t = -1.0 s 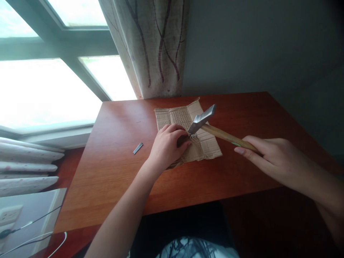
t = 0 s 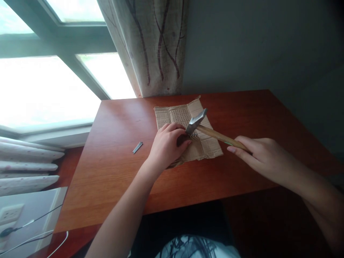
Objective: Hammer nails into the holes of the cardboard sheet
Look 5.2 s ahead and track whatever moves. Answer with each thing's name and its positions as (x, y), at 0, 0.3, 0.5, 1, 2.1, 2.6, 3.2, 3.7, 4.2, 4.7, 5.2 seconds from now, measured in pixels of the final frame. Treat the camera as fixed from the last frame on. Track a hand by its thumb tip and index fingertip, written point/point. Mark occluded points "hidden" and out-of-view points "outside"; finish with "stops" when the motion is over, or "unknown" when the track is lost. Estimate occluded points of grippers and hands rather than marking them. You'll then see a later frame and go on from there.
wooden-handled hammer: (211, 133) (213, 133) (211, 134) (276, 97) (273, 100) (275, 104) (276, 104) stops
steel nail: hidden hidden hidden hidden hidden hidden (139, 147) (152, 126) (186, 131) stops
left hand: (189, 141)/(188, 137) (189, 141)/(188, 137) (189, 141)/(188, 137) (189, 140)/(189, 136) (138, 146)/(136, 147) unknown
right hand: (230, 149)/(243, 156) (233, 151)/(245, 158) (230, 151)/(242, 157) (249, 124)/(256, 138) (236, 112)/(238, 127) (237, 113)/(239, 129) (237, 113)/(239, 129) stops

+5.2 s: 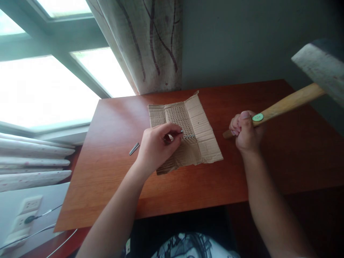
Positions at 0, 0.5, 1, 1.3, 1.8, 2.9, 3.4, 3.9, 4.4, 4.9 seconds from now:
wooden-handled hammer: (295, 100) (294, 100) (294, 100) (294, 100) (287, 99) (214, 127) (210, 129) (210, 130) (212, 127) (210, 131)
right hand: (244, 112)/(244, 129) (243, 112)/(244, 128) (243, 112)/(244, 129) (243, 112)/(244, 129) (239, 115)/(241, 130) (233, 151)/(257, 160) (230, 152)/(252, 161) (230, 152)/(251, 160) (231, 150)/(255, 159) (231, 153)/(252, 161)

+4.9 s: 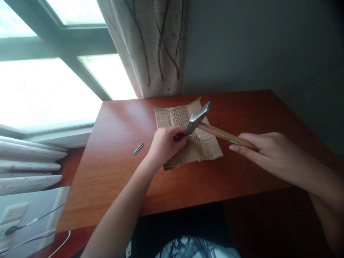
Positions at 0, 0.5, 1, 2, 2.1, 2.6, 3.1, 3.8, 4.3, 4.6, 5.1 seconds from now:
wooden-handled hammer: (212, 130) (211, 131) (210, 132) (211, 134) (209, 134) (209, 136) (229, 123) (267, 98) (267, 101) (268, 102) (268, 105)
left hand: (184, 138)/(186, 140) (184, 138)/(184, 141) (184, 139)/(185, 140) (187, 143)/(185, 134) (187, 143)/(185, 134) (187, 143)/(185, 136) (186, 140)/(184, 132) (133, 144)/(131, 142) (140, 146)/(138, 148) (140, 148)/(139, 150) (141, 148)/(139, 151)
right hand: (230, 148)/(248, 155) (229, 150)/(245, 157) (228, 149)/(244, 157) (229, 152)/(245, 159) (229, 152)/(244, 159) (226, 153)/(240, 160) unknown

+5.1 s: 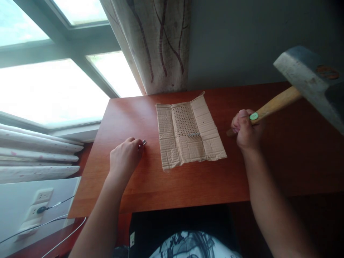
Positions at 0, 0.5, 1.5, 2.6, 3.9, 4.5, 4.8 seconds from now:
wooden-handled hammer: (284, 99) (283, 100) (289, 98) (245, 97) (212, 132) (211, 132) (214, 128)
steel nail: (142, 145) (148, 143) (183, 130) (185, 134) stops
left hand: (143, 145)/(141, 148) (149, 145)/(148, 145) (183, 134)/(183, 132) (184, 136)/(184, 135) stops
right hand: (241, 110)/(243, 127) (242, 110)/(243, 127) (246, 110)/(245, 127) (237, 126)/(241, 133) (231, 152)/(248, 162) (230, 152)/(243, 161) (233, 150)/(251, 161)

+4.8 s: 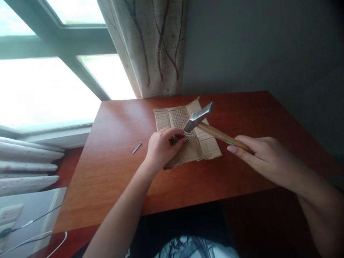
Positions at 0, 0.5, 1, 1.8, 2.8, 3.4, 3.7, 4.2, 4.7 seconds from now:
wooden-handled hammer: (211, 130) (206, 136) (204, 137) (217, 124) hidden (269, 100) (272, 104) (276, 105) (276, 105)
left hand: (183, 139)/(183, 138) (182, 141)/(182, 130) (183, 142)/(183, 133) (182, 141)/(183, 130) (173, 133)/(175, 127) (138, 145)/(135, 145) (138, 148)/(136, 148) (139, 148)/(137, 149) (140, 147)/(138, 150)
right hand: (228, 148)/(242, 157) (225, 152)/(236, 160) (223, 153)/(232, 159) (229, 146)/(243, 155) unknown

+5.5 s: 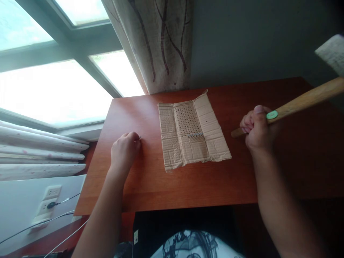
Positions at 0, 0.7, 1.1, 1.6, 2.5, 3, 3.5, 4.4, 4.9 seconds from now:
wooden-handled hammer: (312, 97) (313, 97) (313, 97) (315, 96) (312, 109) (313, 107) (313, 107) (312, 107) (309, 107)
steel nail: (140, 138) (147, 135) (147, 131) (174, 129) (180, 130) (186, 134) stops
steel nail: (140, 139) (149, 136) (148, 140) stops
left hand: (138, 140)/(138, 140) (148, 137)/(148, 136) (148, 135)/(148, 132) (177, 134)/(173, 131) (181, 134)/(178, 131) (185, 136)/(184, 134) stops
right hand: (257, 107)/(256, 126) (257, 107)/(257, 127) (257, 107)/(257, 126) (258, 107)/(257, 126) (250, 114)/(245, 133) (252, 112)/(248, 132) (252, 113)/(248, 132) (252, 112)/(247, 132) (249, 112)/(246, 132)

